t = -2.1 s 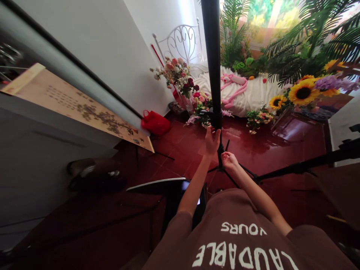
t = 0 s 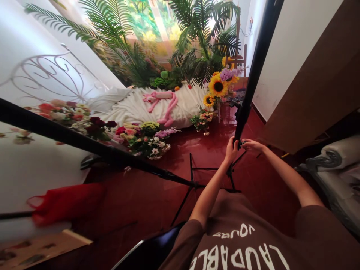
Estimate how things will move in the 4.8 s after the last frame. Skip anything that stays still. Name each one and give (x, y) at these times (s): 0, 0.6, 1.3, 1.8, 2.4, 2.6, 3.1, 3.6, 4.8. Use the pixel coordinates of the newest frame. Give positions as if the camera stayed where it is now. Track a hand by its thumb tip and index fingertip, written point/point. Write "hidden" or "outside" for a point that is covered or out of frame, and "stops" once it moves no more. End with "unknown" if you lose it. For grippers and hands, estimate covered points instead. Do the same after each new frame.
black telescopic light stand: (115, 156) (115, 156) (115, 156) (115, 156) (115, 156) (115, 156) (115, 156) (115, 156) (110, 143)
left hand: (237, 140)/(238, 138) (238, 140)/(239, 138) (238, 142)/(236, 137) (238, 142)/(236, 137) (238, 142)/(237, 137) (238, 142)/(236, 136) (232, 148)/(232, 144) (166, 186)/(170, 185) (153, 175)/(161, 170)
right hand: (242, 146)/(245, 145) (249, 143)/(246, 144) (234, 118)/(239, 108) (236, 139)/(240, 126) (245, 142)/(245, 137) (245, 138)/(244, 136) (246, 142)/(247, 142) (226, 163)/(227, 163) (166, 178)/(177, 177)

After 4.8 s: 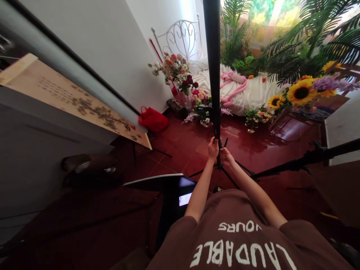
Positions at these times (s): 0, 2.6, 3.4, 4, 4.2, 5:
black telescopic light stand: (216, 101) (216, 104) (230, 122) stops
black telescopic light stand with hanging cable: (312, 158) (312, 158) (312, 158) (351, 140) stops
left hand: (217, 139)/(219, 139) (210, 143)/(217, 140) (263, 158)/(265, 160) (300, 166)/(301, 158) stops

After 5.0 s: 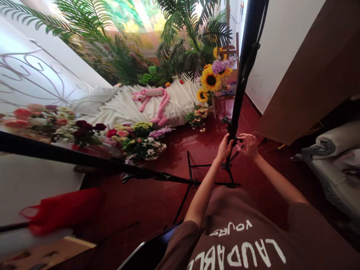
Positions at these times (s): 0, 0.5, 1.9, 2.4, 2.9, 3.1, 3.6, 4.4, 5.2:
black telescopic light stand: (112, 166) (112, 166) (112, 166) (112, 166) (112, 166) (112, 166) (112, 166) (71, 155) (72, 153)
black telescopic light stand with hanging cable: (237, 105) (237, 103) (237, 105) (236, 105) (232, 129) stops
left hand: (233, 141)/(231, 134) (232, 140)/(230, 133) (234, 138)/(231, 134) (235, 139)/(232, 135) (217, 158)/(217, 156) (189, 178)/(190, 176) (156, 177)/(156, 173) (157, 175)/(156, 172) (154, 172)/(153, 170)
right hand: (236, 144)/(237, 138) (224, 126)/(226, 132) (241, 137)/(237, 132) (239, 138)/(236, 136) (238, 152)/(237, 150) (236, 158)/(235, 156) (220, 166)/(219, 164) (162, 178)/(168, 181) (164, 181)/(169, 182)

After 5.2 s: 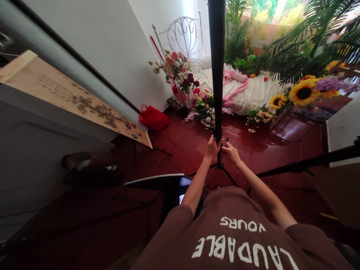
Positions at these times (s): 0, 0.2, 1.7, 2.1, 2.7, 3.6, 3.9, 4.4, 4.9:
black telescopic light stand: (218, 99) (217, 99) (220, 121) stops
black telescopic light stand with hanging cable: (321, 160) (321, 160) (321, 160) (321, 160) (355, 143) (354, 141) outside outside outside
left hand: (222, 140)/(220, 137) (222, 130)/(220, 128) (226, 161)/(225, 158) (251, 155)/(252, 153) (313, 165)/(312, 164) (307, 165)/(307, 164) (307, 165)/(306, 164) (312, 169)/(309, 157) (305, 166)/(308, 159)
right hand: (221, 151)/(223, 154) (222, 151)/(226, 152) (250, 166)/(252, 167) (287, 177)/(286, 178) (311, 169)/(313, 179) (311, 176)/(311, 173) outside (350, 139)/(353, 138) (316, 161)/(325, 155)

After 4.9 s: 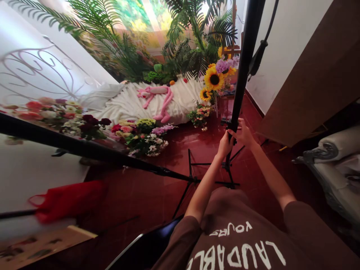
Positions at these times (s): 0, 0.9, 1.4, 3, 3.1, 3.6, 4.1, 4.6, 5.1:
black telescopic light stand: (115, 158) (115, 158) (115, 158) (91, 145) (91, 145) (86, 142) (70, 150) (92, 142) (86, 145)
black telescopic light stand with hanging cable: (237, 103) (237, 108) (237, 108) (228, 130) stops
left hand: (233, 137)/(232, 130) (234, 136)/(233, 131) (235, 136)/(233, 130) (148, 167)/(155, 164) (148, 167)/(154, 164) (149, 167)/(155, 166) (150, 168)/(155, 166) (159, 165)/(156, 164) (155, 167)/(156, 164)
right hand: (229, 131)/(233, 122) (241, 139)/(241, 139) (239, 132)/(241, 141) unknown

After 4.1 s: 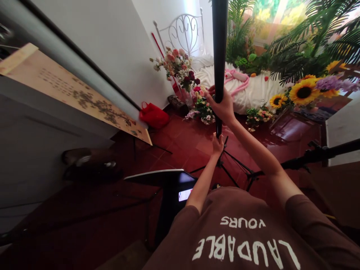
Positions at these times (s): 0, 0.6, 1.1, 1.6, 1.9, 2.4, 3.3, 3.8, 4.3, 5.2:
black telescopic light stand: (219, 96) (221, 97) (220, 97) (219, 97) (220, 99) (219, 113) stops
black telescopic light stand with hanging cable: (318, 155) (318, 155) (318, 155) (318, 155) (318, 155) (318, 155) (356, 140) (348, 141) (351, 141) outside
left hand: (221, 135)/(220, 135) (222, 137)/(220, 134) (223, 136)/(222, 134) (223, 135)/(222, 133) (224, 135)/(222, 132) (226, 156)/(225, 153) (304, 165)/(302, 160) (302, 165)/(300, 159) (299, 165)/(301, 156) (311, 162)/(301, 160)
right hand: (207, 93)/(211, 84) (210, 121)/(212, 122) (227, 148)/(225, 143) (223, 144)/(224, 148) (225, 147)/(225, 148) (260, 168)/(261, 169) (311, 170)/(307, 171) (312, 170)/(305, 168) (301, 153)/(303, 153) (350, 130)/(349, 129)

